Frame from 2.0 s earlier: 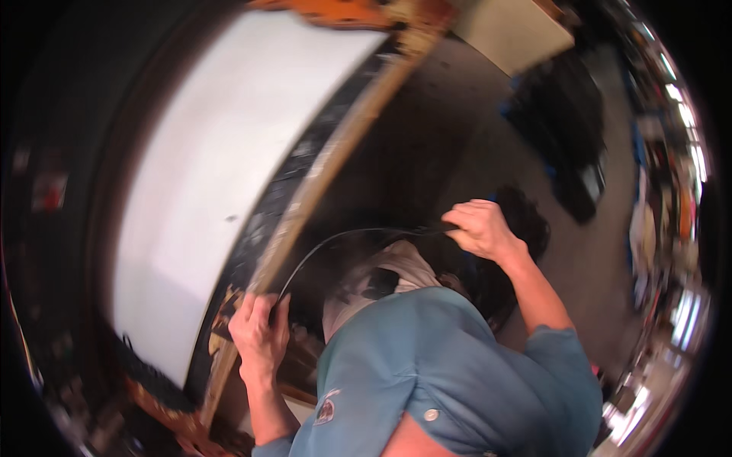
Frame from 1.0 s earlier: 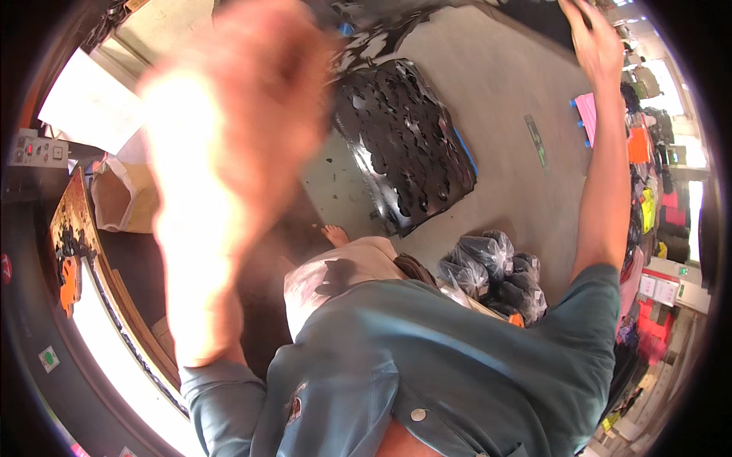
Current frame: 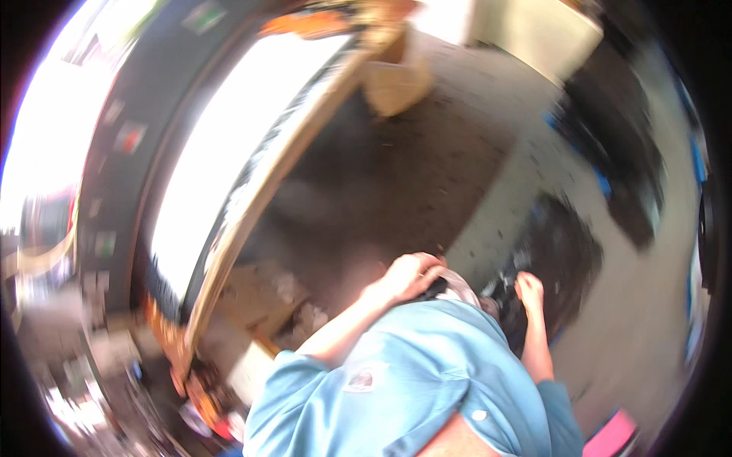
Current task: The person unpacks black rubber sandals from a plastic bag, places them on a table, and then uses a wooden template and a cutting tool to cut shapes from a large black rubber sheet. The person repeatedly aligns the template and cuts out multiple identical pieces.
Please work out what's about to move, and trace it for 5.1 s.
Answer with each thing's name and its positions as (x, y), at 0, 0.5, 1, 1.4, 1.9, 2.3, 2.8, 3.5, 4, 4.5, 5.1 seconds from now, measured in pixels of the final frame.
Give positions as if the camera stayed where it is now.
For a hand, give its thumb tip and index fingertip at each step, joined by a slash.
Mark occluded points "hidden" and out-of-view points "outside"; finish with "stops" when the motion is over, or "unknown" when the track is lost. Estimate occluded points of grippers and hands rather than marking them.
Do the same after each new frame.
empty black plastic bag: hidden hidden (68, 276) (68, 276) (68, 276) (68, 276) (74, 258) (65, 277) (118, 294) (171, 321) (183, 366)
left hand: (438, 269)/(438, 265) (294, 264)/(299, 262) (203, 270)/(207, 271) (212, 271)/(215, 276) (215, 267)/(218, 273) (204, 289)/(204, 296) (212, 288)/(211, 295) (210, 284)/(211, 293) (138, 324)/(143, 311) (167, 337)/(168, 329) (189, 393)/(189, 391)
right hand: (517, 276)/(515, 276) (404, 220)/(405, 211) (216, 247)/(218, 250) (78, 281)/(96, 324) (94, 259)/(101, 253) (70, 267)/(73, 255) (69, 246)/(73, 242) (56, 261)/(56, 256) (156, 312)/(150, 308) (155, 313)/(145, 307) (176, 343)/(179, 331)

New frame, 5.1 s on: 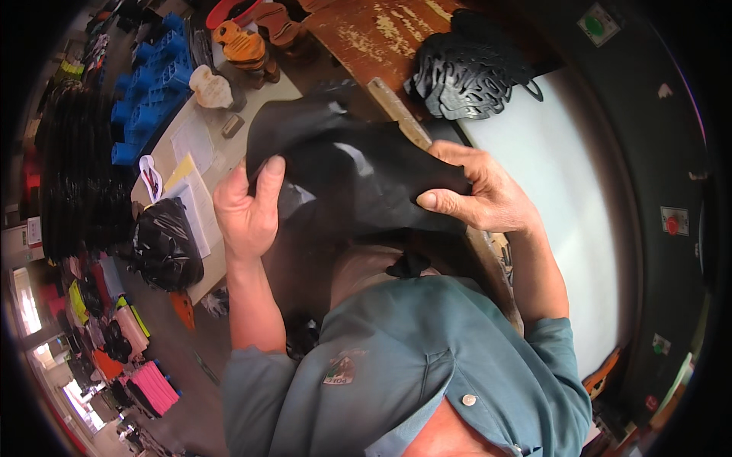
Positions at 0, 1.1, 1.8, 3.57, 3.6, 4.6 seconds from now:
empty black plastic bag: (349, 177) (262, 170) (274, 138) (289, 182) (289, 182) (257, 154)
left hand: (275, 159)/(278, 142) (204, 215)/(207, 202) (234, 176)/(233, 153) (232, 218)/(248, 204) (231, 216)/(248, 205) (226, 165)/(227, 162)
right hand: (412, 189)/(429, 183) (342, 78)/(332, 79) (315, 151)/(301, 127) (322, 112)/(303, 110) (318, 115)/(301, 114) (296, 106)/(296, 110)

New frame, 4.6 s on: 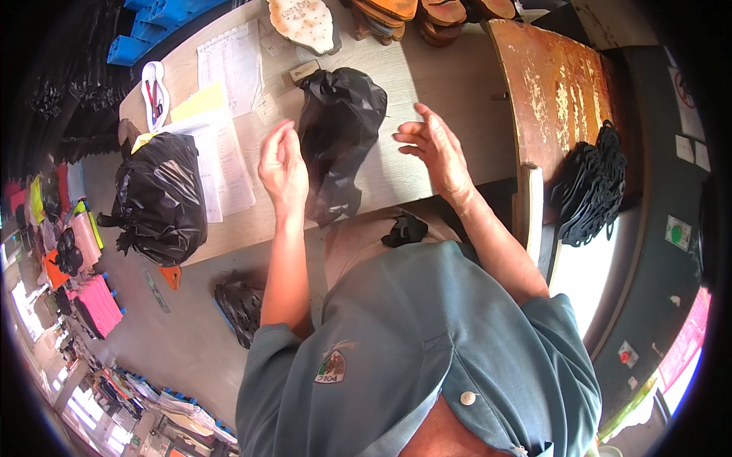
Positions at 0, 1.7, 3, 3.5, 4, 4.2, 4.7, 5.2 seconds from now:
empty black plastic bag: (339, 135) (366, 131) (390, 121) stops
left hand: (291, 134)/(287, 124) (325, 190)/(327, 183) (570, 189)/(556, 149) (587, 198)/(574, 185) (583, 217)/(573, 180) (588, 207)/(584, 177) (569, 190)/(593, 155) (565, 190)/(613, 144)
right hand: (433, 120)/(414, 109) (386, 74)/(396, 64) (580, 229)/(592, 227) (572, 223)/(586, 221) (574, 221)/(586, 216) (579, 215)/(592, 213) (581, 204)/(594, 136) (577, 196)/(580, 133)

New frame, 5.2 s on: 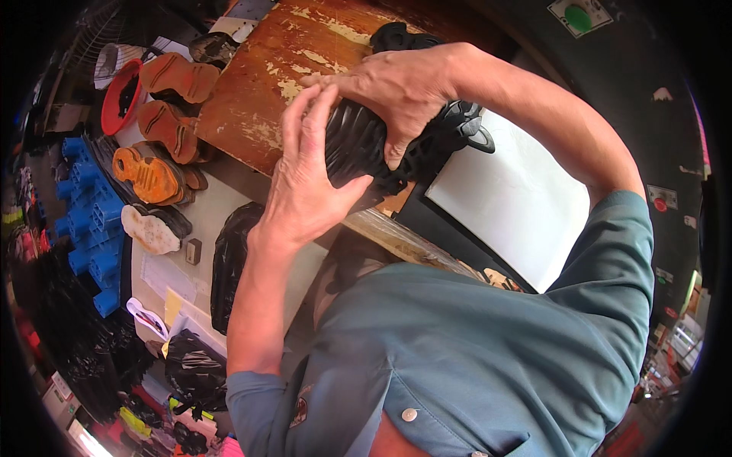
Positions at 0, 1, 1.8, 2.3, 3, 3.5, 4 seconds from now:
stack of black die-cut rubber pieces: (383, 135) (323, 78) (230, 281) (209, 257) (237, 237) (245, 267) (261, 354)
left hand: (364, 178)/(333, 83) (294, 144)/(286, 57) (230, 295)/(203, 219) (217, 245)/(212, 196) (191, 226)/(200, 183) (191, 282)/(196, 239) (223, 362)/(214, 335)
right hand: (395, 155)/(329, 102) (373, 95)/(345, 37) (282, 335)/(249, 204) (321, 313)/(245, 180) unknown

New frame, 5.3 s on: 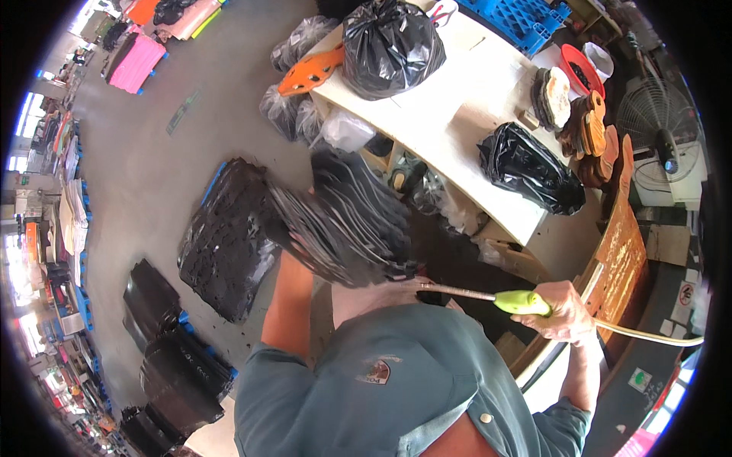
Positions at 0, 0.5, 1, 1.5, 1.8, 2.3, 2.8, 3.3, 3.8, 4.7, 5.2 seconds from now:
stack of black die-cut rubber pieces: (341, 223) (349, 246) (371, 286) (308, 210) (311, 196) (364, 200) (370, 228) (356, 226) (272, 203) (282, 224) (347, 292)
green air blow gun with hose: (520, 303) (552, 279) (525, 301) (511, 321) (509, 329) (507, 301) (518, 284) (524, 285) (496, 307) (518, 303) (521, 319)
left hand: (303, 209)/(320, 190) (316, 233)/(346, 196) (346, 299)/(381, 247) (284, 205)/(301, 184) (287, 198)/(303, 180) (352, 211)/(343, 183) (362, 262)/(357, 198) (322, 252)/(335, 179) (288, 202)/(305, 169) (303, 189)/(317, 178) (324, 243)/(350, 228)
right hand: (522, 316)/(523, 297) (540, 303)/(542, 281) (531, 320)/(529, 297) (507, 335)/(508, 315) (502, 336)/(507, 319) (505, 313)/(512, 302) (522, 298)/(526, 278) (521, 303)/(525, 278) (496, 318)/(498, 298) (507, 318)/(517, 295) (526, 337)/(535, 316)

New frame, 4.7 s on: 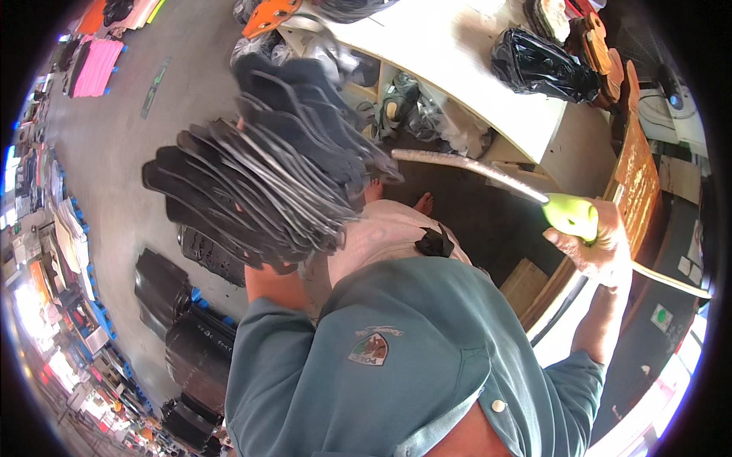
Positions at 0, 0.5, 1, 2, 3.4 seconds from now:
stack of black die-cut rubber pieces: (269, 166) (351, 222) (391, 260) (374, 262) (313, 127)
green air blow gun with hose: (570, 216) (588, 238) (575, 272) (565, 268) (537, 212)
left hand: (286, 122)/(300, 109) (311, 160)/(344, 143) (368, 274)/(412, 213) (352, 263)/(391, 222) (277, 113)/(308, 102)
right hand: (547, 239)/(553, 211) (571, 261)/(578, 235) (571, 286)/(579, 268) (558, 286)/(566, 264) (531, 218)/(537, 199)

